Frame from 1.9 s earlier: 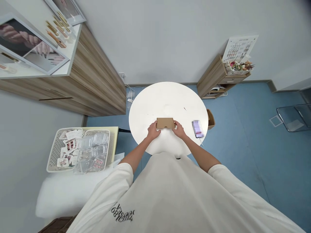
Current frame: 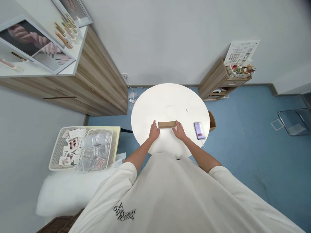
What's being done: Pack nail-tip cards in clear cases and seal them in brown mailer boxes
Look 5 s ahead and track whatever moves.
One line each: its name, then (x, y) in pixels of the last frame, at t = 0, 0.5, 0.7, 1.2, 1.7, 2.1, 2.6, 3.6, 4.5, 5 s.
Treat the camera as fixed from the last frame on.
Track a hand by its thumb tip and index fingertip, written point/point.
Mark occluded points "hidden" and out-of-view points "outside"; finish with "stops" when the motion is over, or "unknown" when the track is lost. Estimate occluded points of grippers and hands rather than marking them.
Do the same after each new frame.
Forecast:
small brown mailer box: (167, 124) (165, 128) (164, 130) (166, 131) (180, 128) (211, 130) (234, 125) hidden hidden hidden
left hand: (159, 129)/(155, 120) (160, 133)/(156, 125) (160, 135)/(155, 129) (162, 136)/(160, 127) (175, 135)/(173, 125) (207, 137)/(205, 127) (230, 132)/(229, 121) (196, 135)/(192, 125) (145, 146)/(141, 138) (131, 156)/(129, 151)
right hand: (173, 128)/(176, 120) (172, 132)/(175, 126) (172, 135)/(174, 130) (172, 137)/(173, 132) (187, 134)/(188, 129) (220, 135)/(218, 131) (240, 135)/(240, 131) (207, 132)/(204, 130) (156, 141)/(155, 139) (140, 147)/(138, 145)

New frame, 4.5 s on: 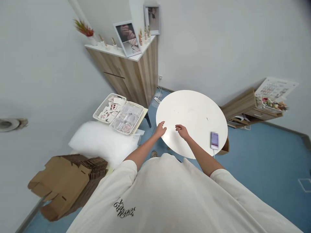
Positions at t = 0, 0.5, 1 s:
left hand: (166, 128)/(165, 121) (153, 130)/(152, 127) (131, 123)/(133, 117)
right hand: (177, 128)/(175, 126) (162, 127)/(160, 126) (141, 120)/(140, 119)

